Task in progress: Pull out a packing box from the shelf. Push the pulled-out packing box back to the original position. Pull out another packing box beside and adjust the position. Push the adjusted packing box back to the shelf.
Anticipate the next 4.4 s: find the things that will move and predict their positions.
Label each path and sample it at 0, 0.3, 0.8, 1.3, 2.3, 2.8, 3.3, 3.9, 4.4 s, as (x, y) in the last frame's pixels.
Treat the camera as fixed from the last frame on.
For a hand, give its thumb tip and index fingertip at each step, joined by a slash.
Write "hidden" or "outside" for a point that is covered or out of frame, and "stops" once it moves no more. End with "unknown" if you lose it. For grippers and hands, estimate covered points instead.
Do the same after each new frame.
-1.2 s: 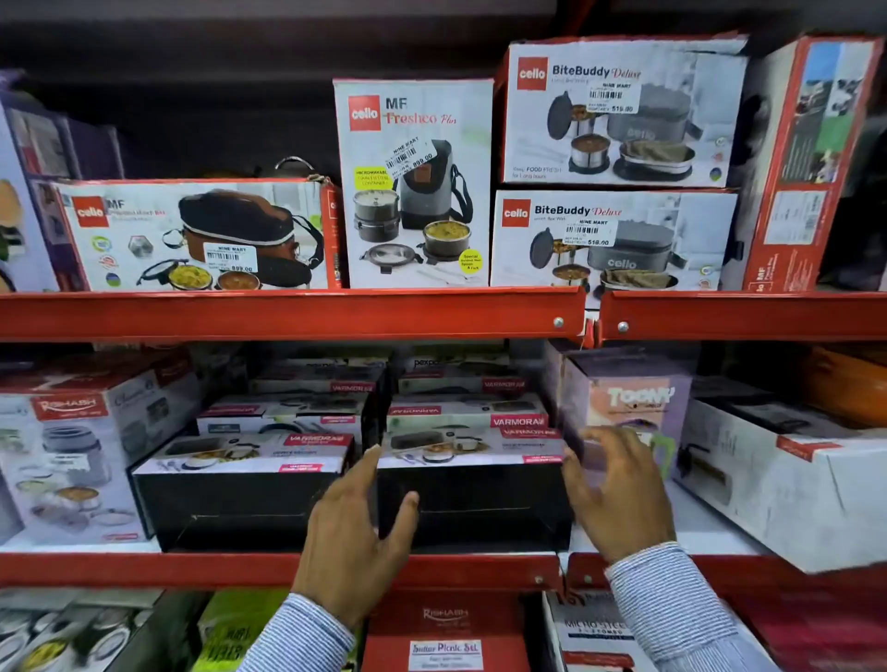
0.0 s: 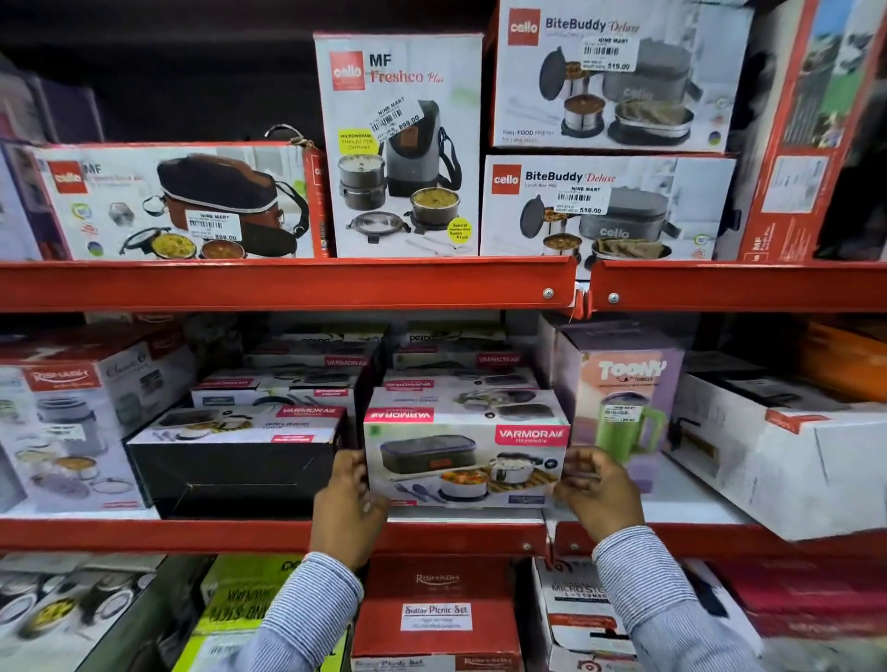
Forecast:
Varmora lunch box carton: (238, 463) (238, 463) (238, 463) (220, 463) (254, 461) (252, 464) (241, 465) stops
left hand: (374, 504)/(372, 463) (391, 511)/(374, 467) (225, 493)/(231, 479) (148, 448)/(160, 457) (152, 514)/(150, 476) (162, 503)/(160, 467) (124, 493)/(114, 469) (390, 521)/(362, 470) (391, 502)/(376, 470)
right hand: (553, 497)/(561, 465) (547, 498)/(559, 471) (388, 496)/(393, 467) (289, 444)/(346, 425) (322, 499)/(350, 474) (317, 506)/(334, 481) (348, 526)/(363, 494) (542, 511)/(576, 474) (536, 519)/(556, 481)

